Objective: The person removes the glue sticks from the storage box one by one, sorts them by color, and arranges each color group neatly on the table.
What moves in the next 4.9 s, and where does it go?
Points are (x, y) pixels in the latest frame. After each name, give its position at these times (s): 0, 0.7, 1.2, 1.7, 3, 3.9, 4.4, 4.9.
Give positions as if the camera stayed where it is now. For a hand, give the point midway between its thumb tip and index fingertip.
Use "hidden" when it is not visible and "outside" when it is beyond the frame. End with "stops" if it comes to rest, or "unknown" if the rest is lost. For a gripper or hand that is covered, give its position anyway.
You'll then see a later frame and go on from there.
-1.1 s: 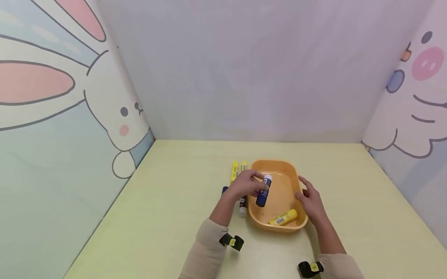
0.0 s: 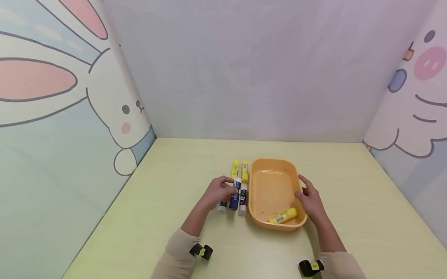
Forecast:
blue glue stick: (235, 194) (224, 196) (215, 196) (207, 196) (204, 196) stops
left hand: (237, 188) (224, 190) (216, 190) (208, 190) (204, 193) (205, 185) (215, 182) (232, 179)

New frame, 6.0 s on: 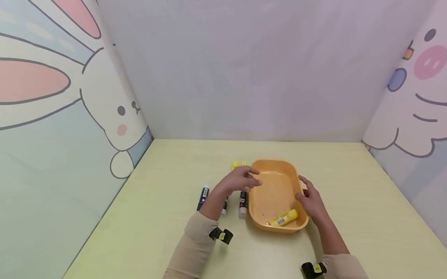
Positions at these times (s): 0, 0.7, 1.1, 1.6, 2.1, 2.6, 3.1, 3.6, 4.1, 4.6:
left hand: (263, 180) (278, 184) (288, 192) (294, 197) (291, 206) (287, 208) (287, 215) (290, 219) (286, 221) (287, 222)

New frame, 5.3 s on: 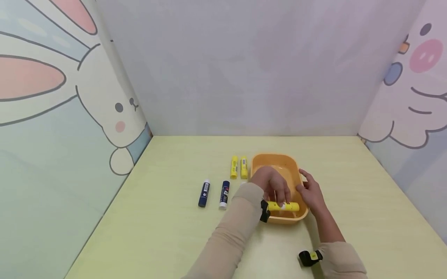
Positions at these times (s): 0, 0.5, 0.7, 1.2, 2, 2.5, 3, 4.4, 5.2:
yellow glue stick: (283, 206) (276, 198) (273, 197) (265, 194) (246, 189) (231, 186) (221, 179) (211, 165) (210, 166)
left hand: (288, 207) (281, 200) (277, 199) (269, 194) (249, 189) (234, 185) (223, 177) (211, 162) (210, 164)

